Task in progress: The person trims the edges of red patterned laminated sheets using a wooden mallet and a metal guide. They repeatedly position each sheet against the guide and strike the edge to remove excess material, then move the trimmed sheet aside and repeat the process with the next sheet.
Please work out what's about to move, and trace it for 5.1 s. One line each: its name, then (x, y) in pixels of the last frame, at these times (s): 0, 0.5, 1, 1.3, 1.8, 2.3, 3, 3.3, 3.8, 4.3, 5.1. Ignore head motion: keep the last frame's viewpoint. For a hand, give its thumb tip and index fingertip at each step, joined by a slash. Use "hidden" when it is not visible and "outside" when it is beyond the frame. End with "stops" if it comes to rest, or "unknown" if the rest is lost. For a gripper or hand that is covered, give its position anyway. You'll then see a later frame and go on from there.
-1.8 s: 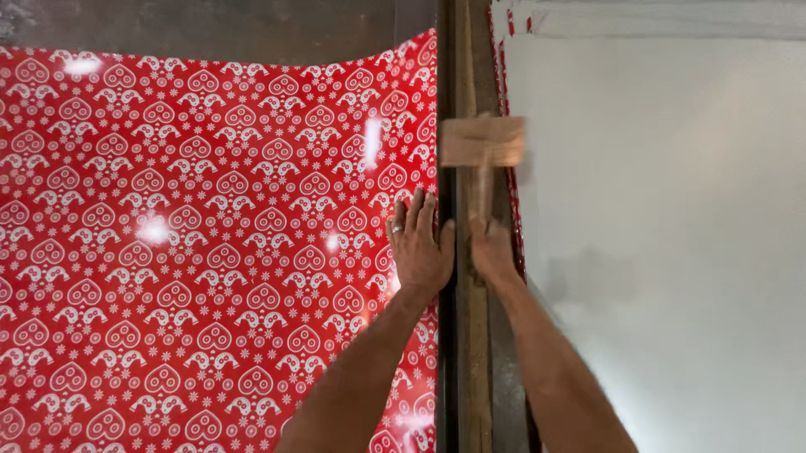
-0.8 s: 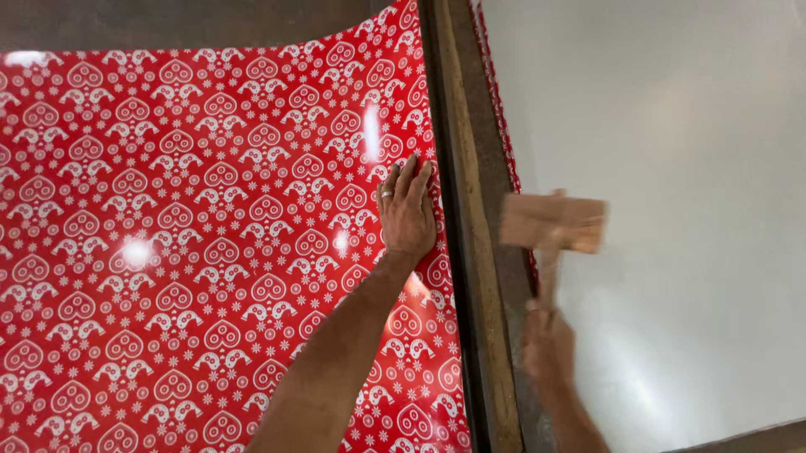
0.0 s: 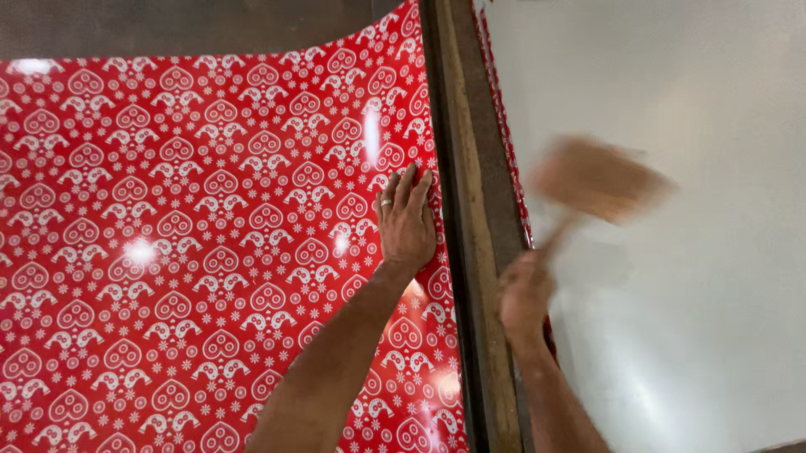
wooden mallet: (586, 199) (649, 222) (556, 160) (567, 143) (478, 111) (511, 302) (549, 274) (526, 256) (738, 393) (525, 339) (616, 305)
red sheet with white hearts and birds: (214, 249) (216, 246) (213, 242) (214, 239) (212, 236) (238, 252) (241, 262) (244, 260) (247, 257) stops
left hand: (425, 204)/(426, 173) (424, 202)/(426, 172) (416, 194)/(419, 163) (413, 193)/(415, 161) (414, 192)/(418, 159) (425, 246)/(442, 208) (430, 259)/(447, 167) (430, 261)/(445, 166) (426, 256)/(439, 207) stops
right hand: (602, 257)/(566, 273) (562, 243)/(538, 260) (520, 212)/(509, 229) (528, 189)/(515, 214) (539, 176)/(516, 181) (514, 374)/(513, 376) (533, 333)/(528, 357) (521, 313)/(514, 325) (616, 398)/(584, 406) (557, 395)/(549, 417) (542, 332)/(528, 350)

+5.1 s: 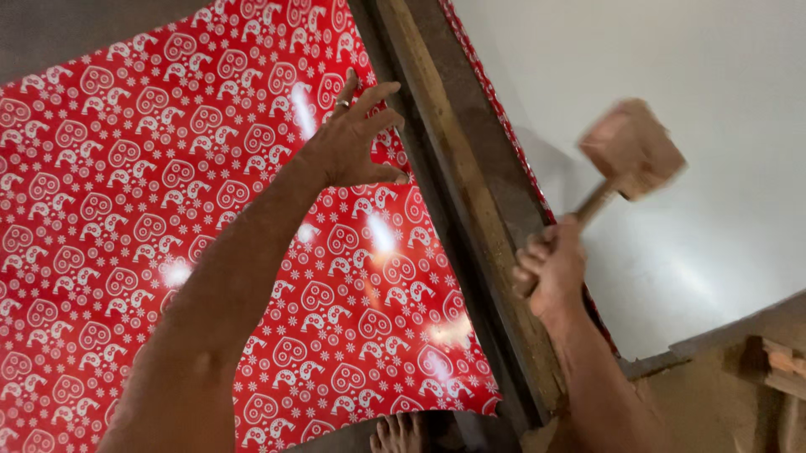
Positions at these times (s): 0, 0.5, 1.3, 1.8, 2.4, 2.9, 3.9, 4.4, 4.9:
wooden mallet: (617, 171) (579, 319) (704, 271) (531, 265) (613, 177) (474, 141) hidden hidden hidden
red sheet with white hearts and birds: (217, 229) (226, 230) (236, 227) (228, 232) (212, 231) (179, 241) (186, 276) (153, 253) (186, 195)
left hand: (400, 179)/(398, 122) (419, 242)/(420, 192) (412, 240)/(411, 190) (417, 243)/(417, 177) (414, 236)/(372, 133) (405, 238)/(361, 163) (242, 401)/(210, 397) (240, 391)/(205, 386) (142, 424)/(163, 427)
right hand: (544, 225)/(533, 247) (650, 359)/(612, 361) (641, 351)/(612, 373) (564, 319)/(553, 339) (556, 249)/(543, 266) (486, 198)/(487, 220) unknown

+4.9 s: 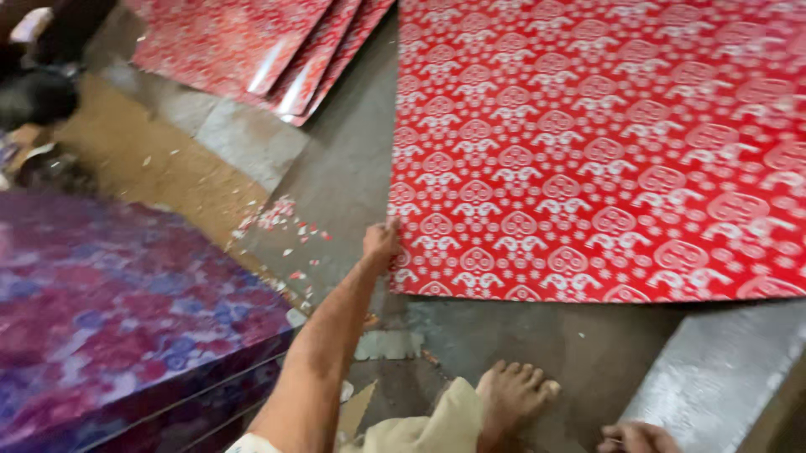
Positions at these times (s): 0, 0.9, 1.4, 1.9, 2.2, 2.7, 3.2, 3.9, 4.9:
red sheet with white hearts and birds: (604, 126) (778, 220) outside outside (783, 247) (579, 180) (548, 164) (546, 165) (607, 191)
left hand: (402, 212)/(396, 226) (658, 446)/outside (501, 238)/(500, 249) (588, 350)/(597, 355) (525, 241)/(530, 245) (440, 274)/(441, 276) (517, 372)/(522, 358) (532, 412)/(552, 390) (702, 416)/(729, 403)
right hand: (593, 421)/(591, 422) (591, 346)/(585, 330) outside outside outside outside outside outside outside

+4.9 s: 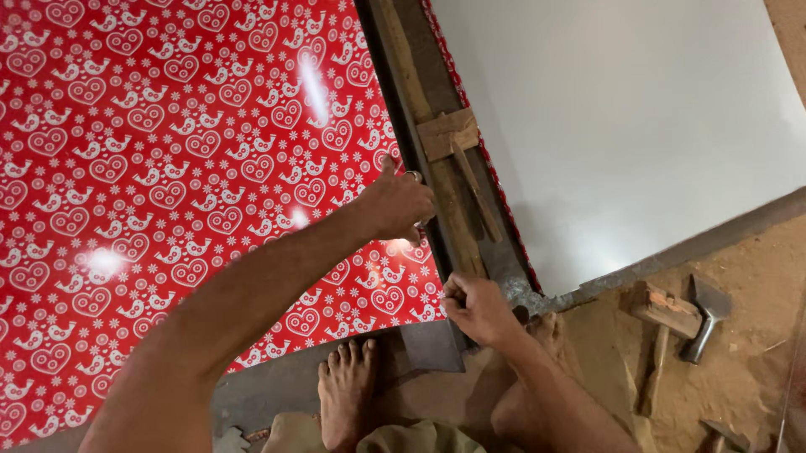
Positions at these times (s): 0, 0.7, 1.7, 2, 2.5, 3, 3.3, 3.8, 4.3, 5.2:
wooden mallet: (455, 148) (457, 160) (658, 415) (671, 341) (542, 346) (626, 307) (569, 296) (656, 244) (491, 95) outside
red sheet with white hearts and birds: (183, 170) (191, 197) (199, 204) (203, 199) (202, 201) (195, 197) (197, 193) (162, 185) (131, 157) (131, 150)
left hand: (411, 252)/(416, 226) (416, 252)/(416, 226) (411, 248)/(410, 223) (412, 246)/(409, 223) (408, 245)/(408, 222) (410, 248)/(408, 223) (407, 246)/(406, 221) (418, 232)/(422, 209) (373, 11)/outside (365, 14)/outside
right hand: (446, 303)/(452, 297) (475, 227)/(488, 221) (536, 380)/(539, 361) (556, 377)/(561, 361) (564, 397)/(552, 382) (552, 352)/(536, 367) (532, 359)/(524, 366) (553, 266)/(547, 264) (485, 173)/(486, 186) outside

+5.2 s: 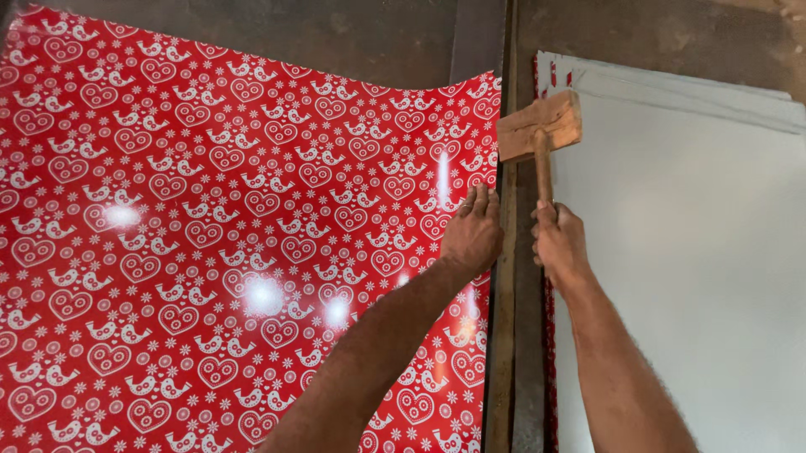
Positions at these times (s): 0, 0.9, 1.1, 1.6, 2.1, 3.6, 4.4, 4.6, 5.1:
wooden mallet: (540, 142) (700, 76) (578, 93) (748, 131) (584, 147) (607, 170) (637, 253) (580, 255) (522, 329)
red sheet with white hearts and birds: (239, 245) (244, 237) (242, 238) (250, 236) (252, 236) (243, 251) (246, 257) (247, 258) (262, 260)
left hand: (501, 222)/(492, 185) (495, 226)/(493, 184) (500, 221)/(498, 179) (499, 222)/(494, 183) (505, 230)/(493, 195) (480, 324)/(480, 232) stops
right hand: (543, 202)/(535, 219) (606, 174)/(596, 176) (568, 177)/(570, 193) (623, 178)/(592, 196) (569, 190)/(551, 214) (562, 237)/(566, 250) (571, 327)/(568, 332) (559, 347)/(560, 357) (549, 420)/(545, 432)

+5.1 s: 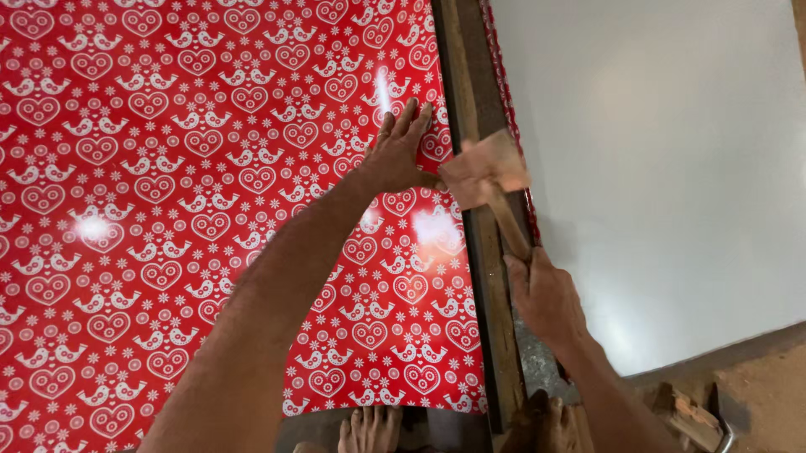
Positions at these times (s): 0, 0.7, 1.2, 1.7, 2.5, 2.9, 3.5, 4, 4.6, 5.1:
wooden mallet: (491, 187) (536, 244) (545, 334) (583, 373) outside outside outside (627, 44) (562, 15) (497, 39)
red sheet with white hearts and birds: (214, 189) (243, 178) (262, 187) (276, 197) (193, 185) (204, 174) (216, 169) (211, 161) (217, 164) (214, 195)
left hand: (448, 197)/(431, 101) (434, 192)/(455, 142) (432, 190)/(453, 142) (430, 193)/(446, 145) (442, 116)/(420, 76) (439, 122)/(419, 83) (433, 122)/(416, 84) (435, 124)/(417, 86) (435, 121)/(418, 83) (448, 187)/(423, 147)
right hand: (531, 260)/(531, 273) (542, 330)/(546, 335) (546, 392)/(555, 399) (569, 446)/(571, 450) (571, 69)/(554, 76) (510, 38)/(497, 71) (498, 33)/(485, 64) (554, 85)/(530, 102) (513, 44)/(489, 75) (529, 95)/(526, 104)

